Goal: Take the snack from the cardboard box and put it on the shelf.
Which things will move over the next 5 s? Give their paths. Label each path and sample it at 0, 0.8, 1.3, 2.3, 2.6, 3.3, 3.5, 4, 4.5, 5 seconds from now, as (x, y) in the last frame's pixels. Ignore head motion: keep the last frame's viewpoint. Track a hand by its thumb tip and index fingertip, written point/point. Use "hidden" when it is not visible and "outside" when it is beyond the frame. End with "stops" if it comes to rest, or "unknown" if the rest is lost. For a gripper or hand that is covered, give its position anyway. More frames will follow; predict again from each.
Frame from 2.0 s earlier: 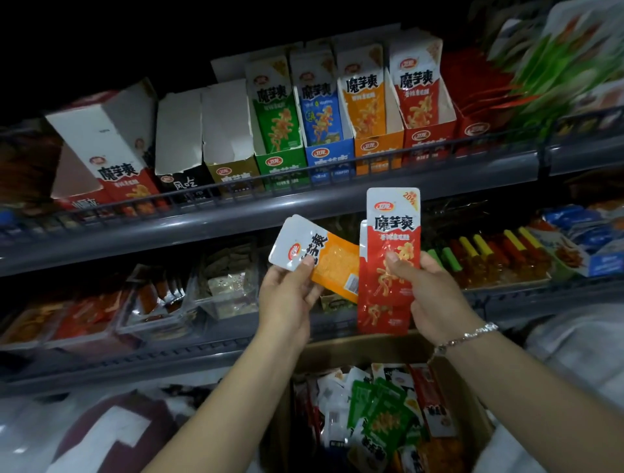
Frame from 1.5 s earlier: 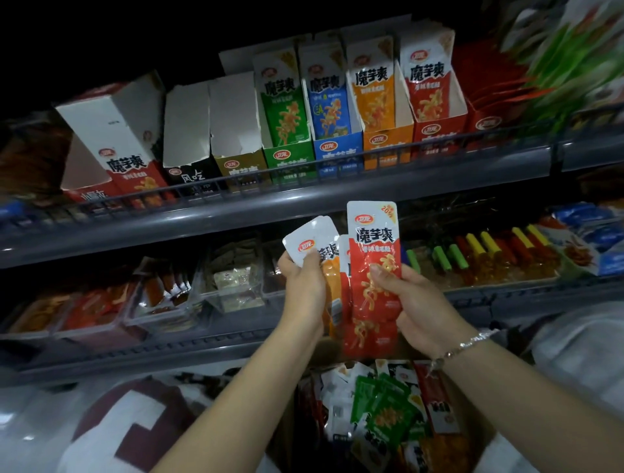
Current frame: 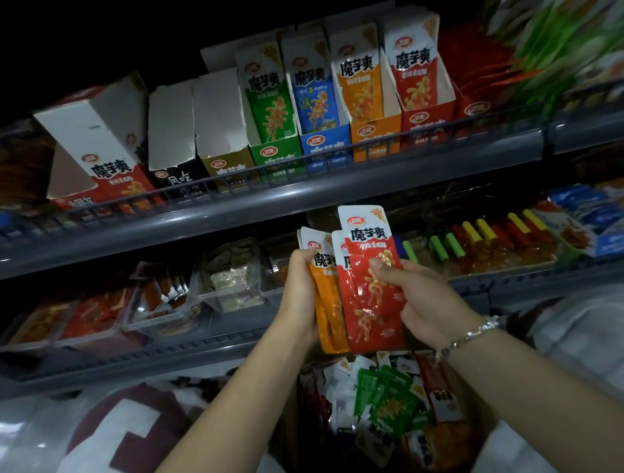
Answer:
red snack packets: (371, 279) (374, 267) (355, 249) (383, 107) (422, 59) (409, 54) (414, 65) (413, 80) (415, 77) (416, 75)
orange snack packets: (326, 291) (324, 274) (307, 248) (323, 117) (334, 108) (347, 117) (347, 116) (350, 117) (352, 118) (363, 121)
left hand: (315, 248)/(348, 254) (346, 263)/(343, 249) (333, 236)/(337, 229) (344, 102)/(344, 97) (348, 92)/(352, 86) (360, 100)/(358, 95) (361, 101)/(360, 93) (363, 103)/(363, 93) (371, 104)/(363, 103) (384, 125)/(383, 111)
right hand: (364, 263)/(361, 263) (371, 253)/(371, 250) (350, 253)/(356, 242) (377, 99)/(387, 71) (415, 55)/(429, 12) (405, 43)/(414, 13) (411, 61)/(423, 13) (429, 71)/(421, 10) (423, 63)/(431, 3) (358, 95)/(353, 51)

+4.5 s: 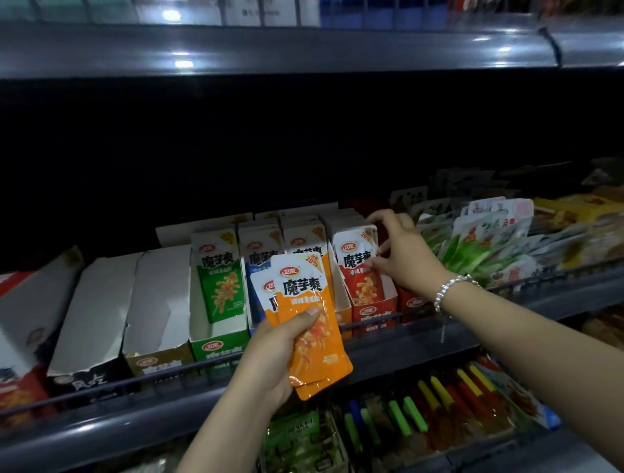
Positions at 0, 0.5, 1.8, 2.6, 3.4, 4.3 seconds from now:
orange snack packets: (306, 324) (317, 340) (314, 231) (312, 272) (313, 293) (313, 293)
left hand: (324, 311)/(316, 300) (338, 340)/(336, 321) (312, 338)/(312, 292) (309, 354)/(311, 300) (292, 465)/(295, 413) outside
right hand: (366, 261)/(368, 219) (312, 309)/(306, 264) (315, 221)/(344, 216) (312, 265)/(302, 218) (328, 410)/(326, 364) outside

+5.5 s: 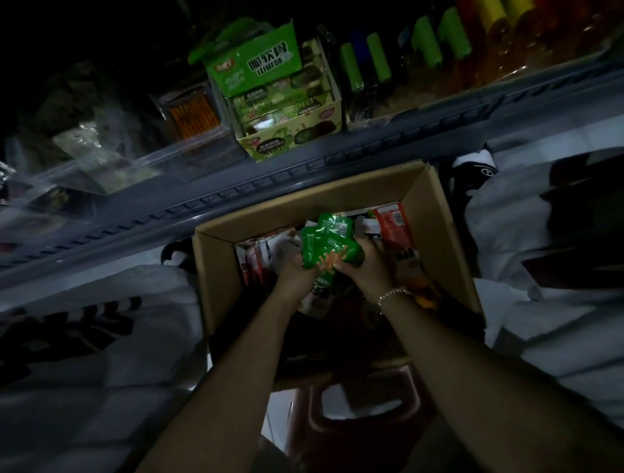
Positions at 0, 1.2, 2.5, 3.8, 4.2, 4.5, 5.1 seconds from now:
green snack packets: (328, 254) (244, 126) (251, 30) hidden hidden hidden outside
left hand: (324, 263)/(324, 256) (150, 73)/(211, 85) outside unknown
right hand: (333, 265)/(347, 244) outside outside unknown

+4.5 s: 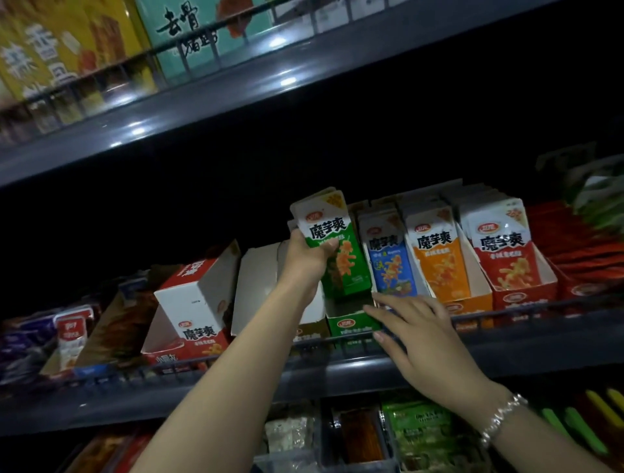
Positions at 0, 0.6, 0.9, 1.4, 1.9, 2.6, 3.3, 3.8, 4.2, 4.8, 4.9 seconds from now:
green snack packets: (333, 246) (344, 263) stops
left hand: (338, 237)/(310, 232) (347, 257)/(325, 251) (354, 265)/(326, 260) (337, 256)/(316, 224) (310, 297)/(299, 287) (292, 326)/(291, 317) (303, 328)/(293, 318) (355, 427)/(333, 384) outside outside outside
right hand: (375, 329)/(364, 310) (377, 344)/(365, 313) (378, 342)/(366, 313) (377, 338)/(364, 311) (375, 341)/(365, 311) (366, 363)/(368, 325) (371, 366)/(369, 329) outside/(424, 441) outside outside outside

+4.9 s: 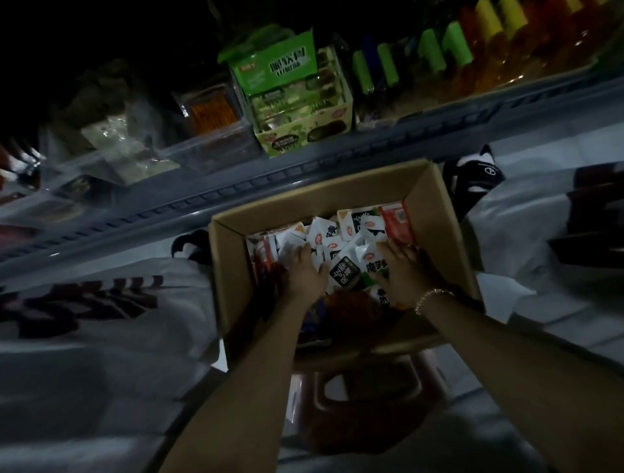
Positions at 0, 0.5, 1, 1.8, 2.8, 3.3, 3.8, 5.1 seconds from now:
white kelp snack packets: (345, 270) (344, 269) (345, 271) (326, 249) (232, 55) outside outside outside
left hand: (327, 259)/(307, 243) (331, 256)/(315, 231) (345, 268)/(334, 253) (317, 251)/(310, 249) outside (178, 2)/outside outside outside
right hand: (371, 269)/(376, 237) (367, 266)/(376, 235) (375, 267)/(377, 232) (354, 256)/(366, 231) outside outside outside unknown

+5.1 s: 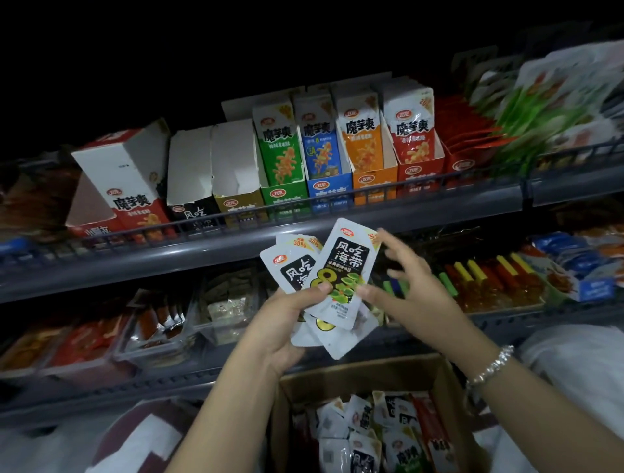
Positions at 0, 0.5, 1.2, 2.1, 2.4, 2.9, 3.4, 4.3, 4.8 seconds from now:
white kelp snack packets: (326, 289) (342, 297) (339, 276) (321, 262) (296, 249) (243, 181) (199, 130) (208, 166) (211, 165)
left hand: (337, 290)/(338, 268) (321, 264)/(333, 262) (305, 255)/(322, 255) (307, 249)/(313, 244) (282, 235)/(290, 226) (225, 160)/(232, 154) (192, 183)/(181, 169) (214, 220)/(216, 207) (214, 221)/(213, 202)
right hand: (354, 286)/(375, 224) (345, 311)/(345, 270) (341, 285)/(339, 255) (325, 271)/(326, 227) (300, 254)/(298, 215) (238, 160)/(241, 143) (186, 112)/(202, 110) (198, 142)/(202, 116) (196, 135)/(199, 104)

